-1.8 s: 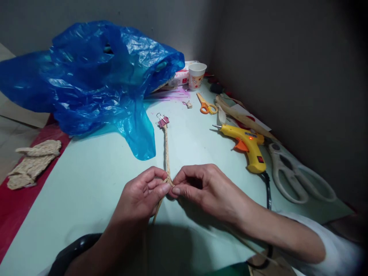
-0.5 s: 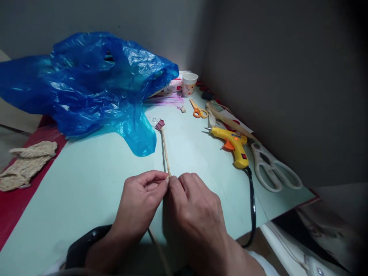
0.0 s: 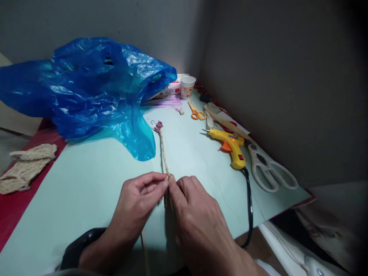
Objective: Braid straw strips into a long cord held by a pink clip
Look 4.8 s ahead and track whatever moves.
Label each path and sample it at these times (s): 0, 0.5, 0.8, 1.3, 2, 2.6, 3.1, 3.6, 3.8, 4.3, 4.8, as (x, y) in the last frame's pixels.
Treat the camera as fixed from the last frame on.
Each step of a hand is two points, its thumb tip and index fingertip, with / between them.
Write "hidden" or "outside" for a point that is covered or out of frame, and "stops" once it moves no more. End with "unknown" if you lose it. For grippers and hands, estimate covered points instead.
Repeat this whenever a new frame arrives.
loose straw strip: hidden (171, 230) (164, 223) (161, 224) (168, 213) (176, 218) (192, 204) (194, 204) (194, 209) (195, 220) (191, 222)
loose straw strip: (144, 249) (144, 243) (141, 238) hidden hidden hidden hidden (172, 214) (170, 216) (168, 220) (157, 215)
left hand: (175, 181)/(172, 176) (171, 179)/(169, 176) (169, 179)/(167, 176) (171, 177)/(160, 174) (161, 181)/(170, 185) (165, 199)/(169, 201) (183, 205)/(181, 197) (177, 174)/(173, 184) (175, 175)/(167, 175) (173, 177)/(167, 183) (174, 176)/(165, 187)
right hand: (181, 202)/(168, 182) (175, 186)/(171, 182) (162, 182)/(164, 193) (164, 182)/(166, 193) (168, 180)/(174, 189) (168, 178)/(168, 193) (168, 176)/(170, 189) (168, 174)/(169, 191) (171, 176)/(169, 192) (171, 180)/(173, 189) (172, 182)/(177, 191)

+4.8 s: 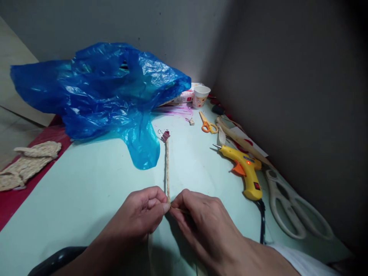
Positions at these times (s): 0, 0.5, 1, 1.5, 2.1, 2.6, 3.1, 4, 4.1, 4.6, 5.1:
loose straw strip: (193, 272) (188, 275) (201, 263) (226, 266) (230, 269) outside (186, 264) (183, 259) (184, 258) (182, 261) (182, 255)
loose straw strip: (151, 253) (150, 271) (156, 264) (166, 267) (189, 266) (189, 264) (174, 265) (142, 256) (143, 255) (160, 257) (162, 259)
left hand: (177, 201)/(165, 212) (176, 207)/(164, 218) (175, 202)/(166, 215) (173, 204)/(170, 211) (171, 206)/(167, 208) (178, 203)/(170, 208) (175, 205)/(167, 200) (172, 205)/(167, 201) (174, 204)/(165, 200) (174, 203)/(168, 207) (177, 199)/(167, 205)
right hand: (174, 208)/(178, 219) (176, 213)/(177, 223) (174, 210)/(173, 218) (173, 206)/(177, 215) (173, 208)/(175, 210) (174, 214)/(177, 216) (176, 204)/(176, 217) (176, 204)/(173, 213) (176, 205)/(172, 213) (178, 208)/(182, 215) (186, 212)/(185, 212)

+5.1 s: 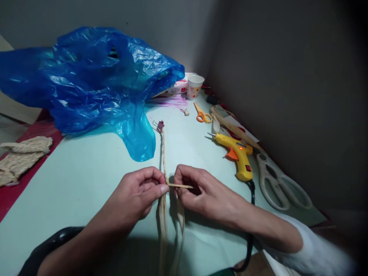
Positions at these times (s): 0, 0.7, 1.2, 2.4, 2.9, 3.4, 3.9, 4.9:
loose straw strip: (181, 230) (211, 217) (226, 227) (225, 232) (247, 241) (251, 252) (233, 253) (198, 255)
loose straw strip: (163, 234) (153, 235) (154, 235) (156, 226) (157, 225) (154, 230) (149, 248) (153, 253)
left hand: (174, 182)/(165, 188) (166, 183)/(164, 188) (172, 185)/(167, 188) (172, 179)/(165, 185) (175, 181)/(164, 188) (176, 184)/(166, 186) (170, 187)/(168, 187) (169, 182)/(168, 190)
right hand: (183, 194)/(182, 193) (193, 153)/(191, 158) (174, 187)/(175, 195) (173, 185)/(170, 195) (176, 187)/(171, 197) (178, 186)/(174, 194) (172, 201)/(170, 197) (173, 195)/(171, 181)

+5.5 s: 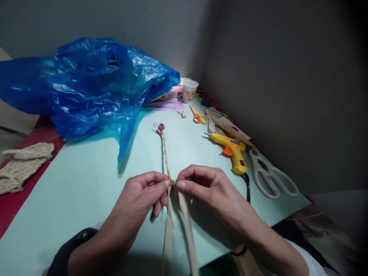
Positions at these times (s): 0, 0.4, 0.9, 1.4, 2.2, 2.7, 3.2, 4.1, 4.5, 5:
loose straw strip: (187, 228) (175, 230) (170, 231) (163, 234) (168, 229) (169, 230) (175, 237) (182, 241) (195, 230) (199, 226)
loose straw strip: (167, 236) (169, 241) (167, 239) (161, 241) (159, 238) (156, 237) (140, 258) (147, 252) (150, 250) (159, 245)
left hand: (172, 178)/(172, 185) (172, 179)/(170, 185) (174, 185)/(169, 184) (171, 185)/(168, 186) (170, 184)/(167, 185) (170, 185)/(163, 182) (167, 188)/(167, 196) (176, 203)/(174, 210) (174, 184)/(173, 190) (175, 181)/(172, 189)
right hand: (176, 183)/(177, 187) (172, 183)/(171, 186) (173, 181)/(170, 184) (171, 185)/(168, 190) (169, 181)/(170, 188) (170, 181)/(171, 188) (171, 183)/(176, 189) (168, 183)/(175, 185) (169, 184)/(176, 185) (175, 183)/(176, 191)

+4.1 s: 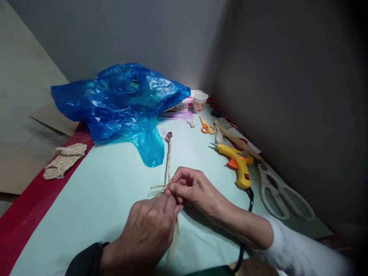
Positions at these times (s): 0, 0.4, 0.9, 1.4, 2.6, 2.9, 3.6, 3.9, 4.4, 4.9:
loose straw strip: (174, 238) (187, 231) (193, 229) (194, 229) (195, 221) (199, 259) (194, 246) (192, 240) (204, 245) (199, 244)
loose straw strip: (145, 241) (147, 239) (156, 239) (166, 238) (187, 216) (166, 242) (153, 251) (154, 253) (150, 247) (144, 251)
left hand: (174, 206)/(173, 213) (174, 187)/(173, 193) (176, 185)/(172, 193) (180, 182)/(174, 195) (179, 182)/(169, 199) (179, 181)/(174, 194) (174, 182)/(171, 191) (172, 181)/(170, 189) (171, 183)/(172, 192) (169, 185)/(167, 179)
right hand: (168, 186)/(174, 188) (169, 187)/(176, 189) (175, 187)/(176, 195) (181, 190)/(178, 195) (187, 193)/(185, 198) (177, 203)/(177, 209) (175, 187)/(175, 175) (172, 178)/(172, 181) (166, 188)/(169, 200) (169, 187)/(169, 200)

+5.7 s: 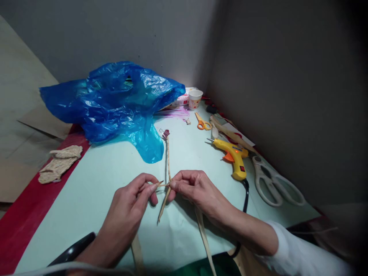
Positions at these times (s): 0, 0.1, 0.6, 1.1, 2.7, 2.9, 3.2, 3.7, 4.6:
loose straw strip: (203, 234) (203, 231) (201, 222) (195, 215) (193, 215) (193, 213) (194, 213) (195, 214) (199, 234)
loose straw strip: (137, 251) (132, 244) (147, 197) (149, 192) (149, 187) (143, 180) (160, 184) (159, 185) (156, 201)
left hand: (158, 183)/(160, 190) (151, 180)/(152, 182) (170, 186)/(165, 183) (164, 184)/(164, 192) (160, 177)/(161, 184) (159, 171)/(156, 175) (167, 174)/(164, 179) (166, 173)/(166, 183) (164, 188)/(168, 193)
right hand: (169, 182)/(169, 195) (170, 183)/(168, 194) (170, 181)/(169, 191) (170, 179)/(169, 191) (170, 177)/(170, 186) (170, 176)/(172, 185) (170, 178)/(170, 188) (170, 179)/(168, 190) (169, 185)/(166, 191)

